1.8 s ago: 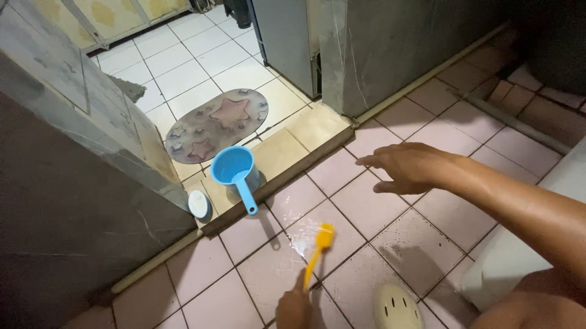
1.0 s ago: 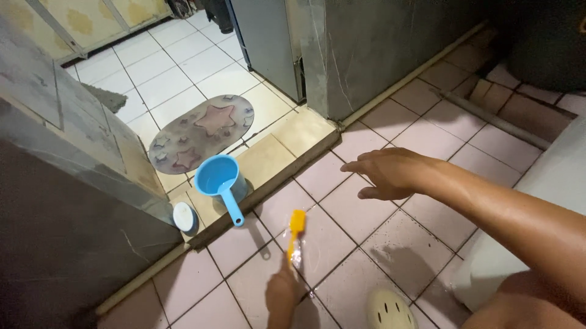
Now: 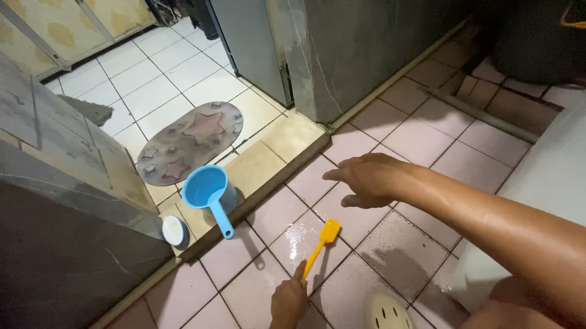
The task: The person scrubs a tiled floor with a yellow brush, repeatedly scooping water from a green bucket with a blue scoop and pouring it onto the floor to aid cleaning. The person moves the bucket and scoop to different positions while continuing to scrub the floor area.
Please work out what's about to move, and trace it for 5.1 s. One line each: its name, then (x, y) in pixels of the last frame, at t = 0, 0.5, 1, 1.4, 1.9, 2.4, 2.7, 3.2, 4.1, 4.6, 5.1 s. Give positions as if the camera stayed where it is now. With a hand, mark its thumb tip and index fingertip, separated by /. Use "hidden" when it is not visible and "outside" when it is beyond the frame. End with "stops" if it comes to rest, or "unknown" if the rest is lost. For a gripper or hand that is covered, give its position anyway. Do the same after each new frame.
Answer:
yellow long-handled scrub brush: (320, 247) (280, 261) (251, 269) (264, 275) (265, 265) (288, 239) (295, 232) (292, 237) (304, 234) (238, 278) (205, 318)
left hand: (301, 277)/(298, 257) (273, 296)/(265, 278) (256, 306)/(244, 289) (263, 315)/(255, 294) (266, 303)/(257, 284) (279, 273)/(274, 254) (283, 266)/(281, 247) (283, 269)/(277, 251) (296, 266)/(291, 251) (240, 314)/(232, 295) outside

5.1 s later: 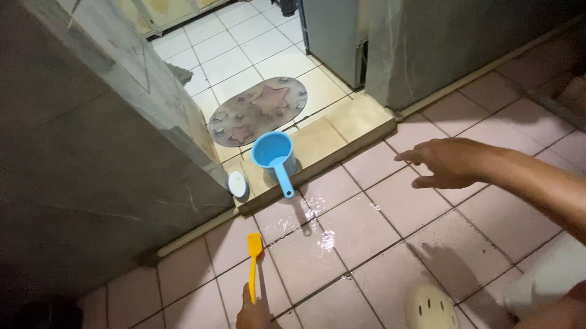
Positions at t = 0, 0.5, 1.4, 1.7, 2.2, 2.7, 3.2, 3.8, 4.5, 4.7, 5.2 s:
yellow long-handled scrub brush: (254, 264) (268, 259) (337, 239) (373, 247) (357, 221) (355, 206) (379, 217) (358, 213) (389, 169) (346, 186) (413, 245)
left hand: (262, 295)/(251, 284) (274, 294)/(261, 282) (332, 276)/(325, 256) (355, 278)/(352, 259) (346, 257)/(345, 239) (346, 236)/(342, 217) (361, 239)/(359, 222) (344, 240)/(342, 222) (370, 192)/(371, 179) (332, 210)/(333, 196) (379, 265)/(385, 244)
right hand: (415, 187)/(398, 160) (416, 188)/(399, 161) (414, 181)/(397, 153) (412, 180)/(396, 152) (415, 178)/(398, 151) (416, 180)/(399, 153) (416, 180)/(399, 154) (413, 181)/(397, 155) (419, 183)/(406, 164) (423, 181)/(408, 157) (444, 187)/(429, 157)

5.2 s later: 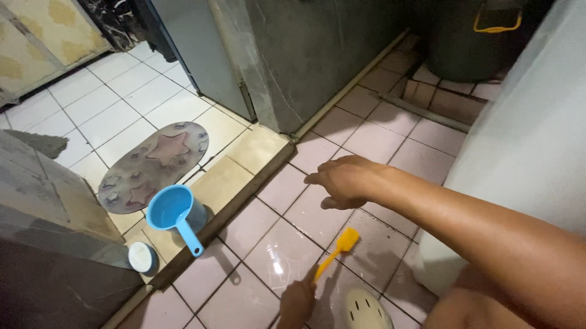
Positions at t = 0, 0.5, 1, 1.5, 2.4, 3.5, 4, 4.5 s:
yellow long-handled scrub brush: (334, 254) (329, 241) (345, 232) (288, 226) (260, 255) (230, 272) (244, 271) (247, 272)
left hand: (311, 285)/(311, 262) (314, 274)/(311, 253) (327, 261)/(330, 238) (284, 261)/(280, 244) (260, 284)/(247, 269) (234, 283)/(225, 289) (251, 290)/(233, 286) (240, 305)/(231, 291)
right hand: (323, 205)/(307, 180) (316, 204)/(298, 177) (320, 202)/(304, 179) (321, 200)/(306, 174) (311, 216)/(290, 187) (320, 213)/(299, 186) stops

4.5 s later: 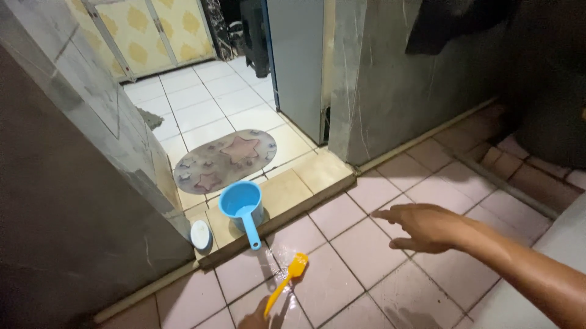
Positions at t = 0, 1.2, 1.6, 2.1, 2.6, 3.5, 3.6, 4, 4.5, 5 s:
yellow long-handled scrub brush: (285, 283) (266, 271) (273, 258) (313, 239) (289, 248) (251, 283) (276, 285) (270, 288) (293, 284) (263, 280)
left hand: (271, 313)/(265, 296) (257, 305)/(252, 288) (261, 292)/(258, 274) (299, 263)/(296, 250) (281, 278)/(275, 265) (250, 317)/(240, 305) (273, 319)/(260, 307) (270, 322)/(256, 310) (275, 321)/(274, 301) (236, 318)/(240, 296)

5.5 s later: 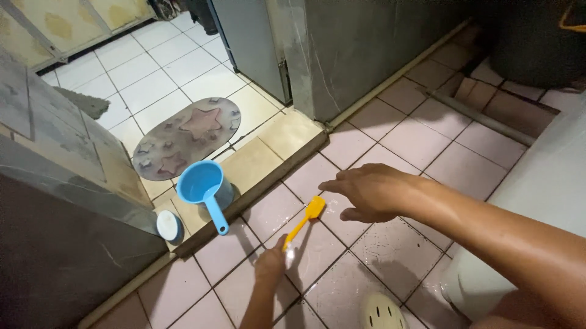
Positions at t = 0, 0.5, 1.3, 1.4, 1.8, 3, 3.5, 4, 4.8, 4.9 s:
yellow long-handled scrub brush: (303, 221) (239, 255) (300, 256) (297, 256) (298, 232) (241, 290) (286, 258) (262, 263) (259, 267) (248, 274)
left hand: (278, 255)/(281, 234) (221, 295)/(219, 276) (309, 260)/(313, 262) (308, 260)/(314, 263) (225, 288)/(225, 286) (144, 310)/(150, 285) (156, 309)/(162, 284) (162, 304)/(167, 282) (148, 308)/(151, 287) (151, 309)/(155, 286)
right hand: (342, 217)/(323, 187) (347, 212)/(327, 182) (332, 257)/(315, 214) (300, 285)/(297, 232) (317, 258)/(316, 236) (276, 323)/(282, 323) (305, 295)/(308, 266) (288, 292)/(283, 266) (280, 304)/(279, 278) (269, 306)/(271, 297)

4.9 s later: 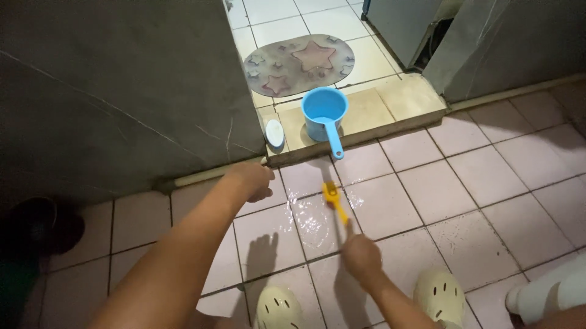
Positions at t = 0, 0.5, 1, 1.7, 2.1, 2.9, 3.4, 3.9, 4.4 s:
yellow long-handled scrub brush: (338, 207) (304, 229) (303, 228) (301, 227) (346, 210) (304, 235) (365, 246) (377, 261) (360, 271)
left hand: (271, 193)/(271, 177) (250, 205)/(252, 188) (266, 212)/(267, 201) (253, 201)/(255, 188) (250, 199)/(250, 185) (254, 204)/(258, 188) (262, 204)/(265, 189) (257, 205)/(258, 191) (261, 207)/(264, 189)
right hand: (351, 240)/(350, 234) (325, 247)/(325, 253) unknown

